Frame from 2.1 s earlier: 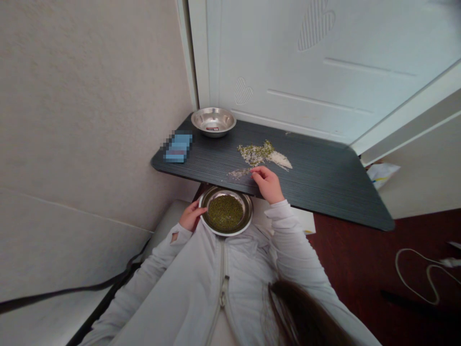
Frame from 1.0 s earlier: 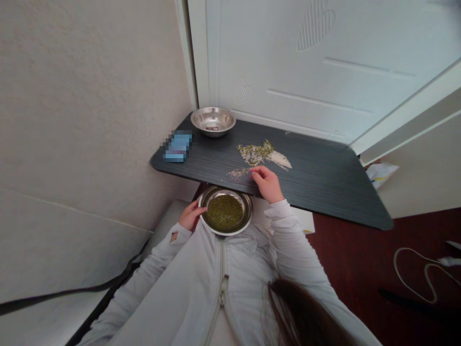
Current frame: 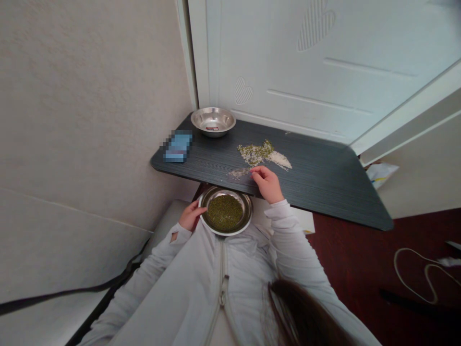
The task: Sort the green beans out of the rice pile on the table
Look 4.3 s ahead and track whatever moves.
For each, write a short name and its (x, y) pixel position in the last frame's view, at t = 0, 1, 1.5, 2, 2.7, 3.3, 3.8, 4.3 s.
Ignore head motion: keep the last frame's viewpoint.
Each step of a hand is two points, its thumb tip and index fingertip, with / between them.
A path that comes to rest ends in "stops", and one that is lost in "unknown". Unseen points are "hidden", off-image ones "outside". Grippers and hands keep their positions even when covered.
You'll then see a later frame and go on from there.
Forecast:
clear plastic scraper: (240, 176) (250, 170) (247, 170) (239, 174) (254, 173) (253, 172) (250, 174) (239, 179)
right hand: (254, 175)/(250, 173) (262, 169)/(259, 166) (258, 170)/(256, 168) (253, 174)/(250, 172) (267, 170)/(263, 169) (266, 169)/(262, 167) (263, 170)/(258, 168) (251, 178)/(248, 177)

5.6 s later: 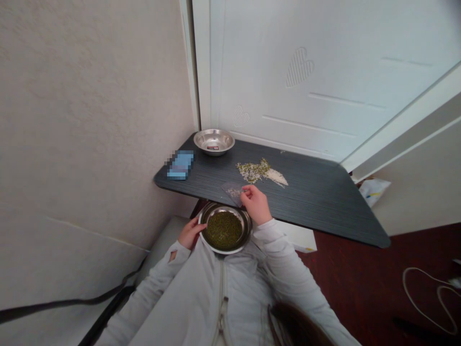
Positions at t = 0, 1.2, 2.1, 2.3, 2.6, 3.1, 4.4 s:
clear plastic scraper: (232, 192) (237, 189) (226, 192) (231, 192) (247, 192) (261, 187) (239, 183)
right hand: (243, 194)/(241, 190) (248, 190)/(246, 187) (237, 197)/(234, 193) (242, 194)/(241, 190) (258, 193)/(257, 190) (270, 188)/(268, 184) (251, 182)/(248, 179)

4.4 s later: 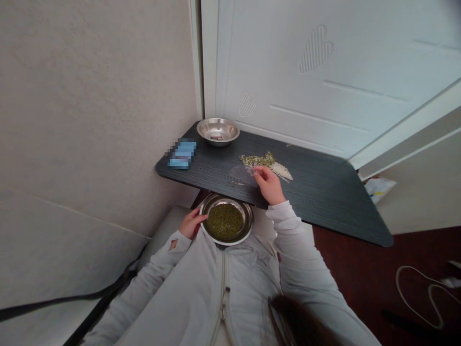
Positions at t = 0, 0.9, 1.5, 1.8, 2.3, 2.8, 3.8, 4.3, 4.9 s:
clear plastic scraper: (243, 175) (237, 181) (232, 189) (231, 189) (266, 185) (260, 187) stops
right hand: (256, 175)/(252, 171) (249, 182)/(245, 178) (244, 187)/(239, 183) (243, 190)/(239, 185) (277, 186)/(275, 182) (273, 189)/(270, 184) stops

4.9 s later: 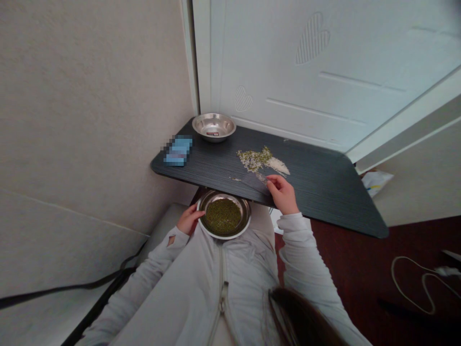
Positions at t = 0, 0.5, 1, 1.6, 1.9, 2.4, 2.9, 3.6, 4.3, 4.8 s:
clear plastic scraper: (255, 183) (248, 181) (248, 182) (252, 178) (254, 175) (248, 178) (250, 182) (247, 180) (243, 181) (240, 179)
right hand: (269, 183)/(266, 179) (261, 182)/(258, 177) (261, 183)/(259, 179) (263, 178)/(262, 174) (265, 174)/(263, 171) (261, 177)/(258, 173) (262, 181)/(260, 178) (259, 179)/(256, 175) (257, 181)/(254, 177) (254, 180)/(250, 176)

